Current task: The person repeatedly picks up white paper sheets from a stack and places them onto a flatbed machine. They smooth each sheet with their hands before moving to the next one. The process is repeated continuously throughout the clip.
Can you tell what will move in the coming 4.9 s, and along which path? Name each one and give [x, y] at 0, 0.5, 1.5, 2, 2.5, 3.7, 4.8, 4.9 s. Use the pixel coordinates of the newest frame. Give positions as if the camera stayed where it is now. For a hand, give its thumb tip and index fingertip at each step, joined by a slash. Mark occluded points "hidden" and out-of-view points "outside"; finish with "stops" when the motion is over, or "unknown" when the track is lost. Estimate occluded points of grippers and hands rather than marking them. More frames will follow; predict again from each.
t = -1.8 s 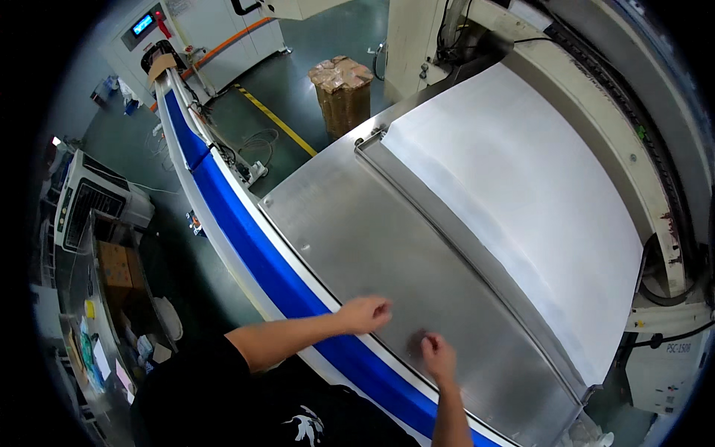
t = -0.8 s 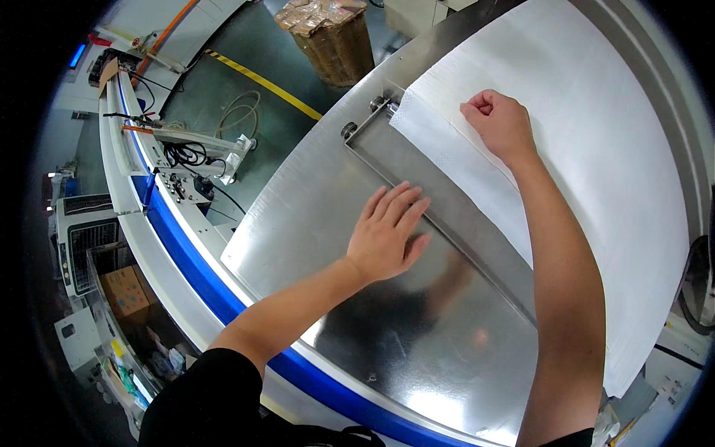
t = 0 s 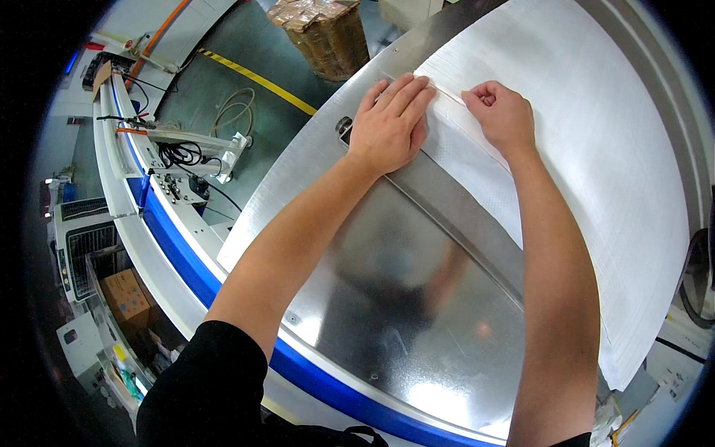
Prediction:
long bundle of folded white paper: [508, 201] [507, 204] [522, 226] [571, 297] [571, 309] [404, 430] [385, 395] [385, 395]
left hand: [420, 120]/[433, 89] [418, 123]/[432, 102] [389, 124]/[414, 99] [343, 61]/[353, 53] [315, 44]/[320, 36] [195, 307]/[199, 299] [282, 348]/[281, 333] [287, 353]/[287, 339]
right hand: [466, 95]/[475, 98] [466, 94]/[474, 98] [588, 273]/[576, 281] [623, 355]/[614, 365] [613, 387]/[619, 380] outside outside outside

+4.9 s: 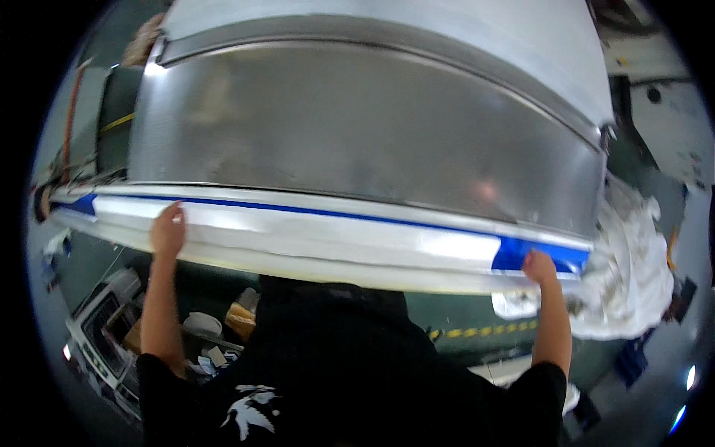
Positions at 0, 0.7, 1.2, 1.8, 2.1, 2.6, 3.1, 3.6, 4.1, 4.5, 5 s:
left hand: [179, 212]/[178, 202] [315, 287]/[317, 274] [267, 302]/[270, 289] [268, 316]/[268, 298] [265, 319]/[266, 301] [262, 319]/[264, 303] [263, 315]/[267, 299] [265, 318]/[266, 306] [264, 318]/[265, 305] [264, 317]/[267, 303] [269, 316]/[268, 301]
right hand: [528, 262]/[530, 261] [359, 266]/[366, 261] [279, 295]/[284, 283] [274, 286]/[279, 286] [276, 281]/[282, 283] [269, 293]/[276, 295] [271, 287]/[278, 292] [268, 295]/[279, 296] [272, 286]/[279, 291] [273, 285]/[279, 289] [281, 282]/[281, 284]

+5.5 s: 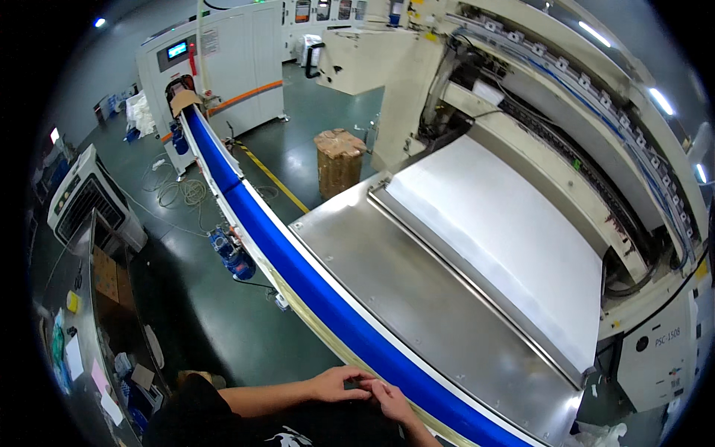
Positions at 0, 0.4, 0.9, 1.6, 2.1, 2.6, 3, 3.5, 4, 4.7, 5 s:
long bundle of folded white paper: hidden hidden [441, 234] [441, 234] [441, 234] [438, 230] [436, 230] [439, 233] [449, 249] [458, 257] [477, 272]
left hand: [367, 395]/[372, 379] [410, 372]/[410, 360] [394, 292]/[395, 285] [407, 242]/[408, 228] [405, 232]/[407, 218] [401, 195]/[406, 183] [400, 196]/[402, 187] [397, 199]/[401, 190] [394, 197]/[400, 195] [397, 193]/[393, 193] [385, 188]/[390, 187]
right hand: [374, 383]/[361, 382] [430, 364]/[416, 368] [450, 318]/[450, 321] [422, 194]/[424, 196] [416, 189]/[419, 192] [417, 190]/[420, 193] [417, 189]/[421, 192] [418, 185]/[419, 189] [485, 248]/[486, 263] [531, 294]/[532, 304] [544, 306]/[543, 323]

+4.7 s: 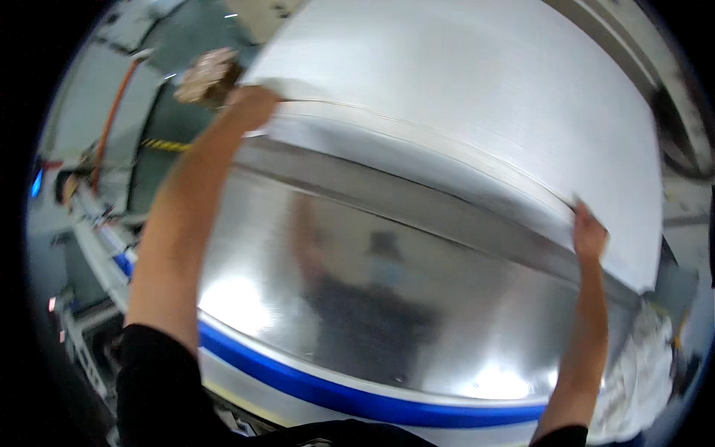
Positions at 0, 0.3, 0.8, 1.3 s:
long bundle of folded white paper: [430, 156] [474, 178] [476, 192] [519, 200]
left hand: [265, 107]/[261, 108] [242, 116]/[253, 102] unknown
right hand: [580, 205]/[580, 211] [599, 215]/[595, 231] [636, 266]/[642, 263] [643, 280]/[646, 271]

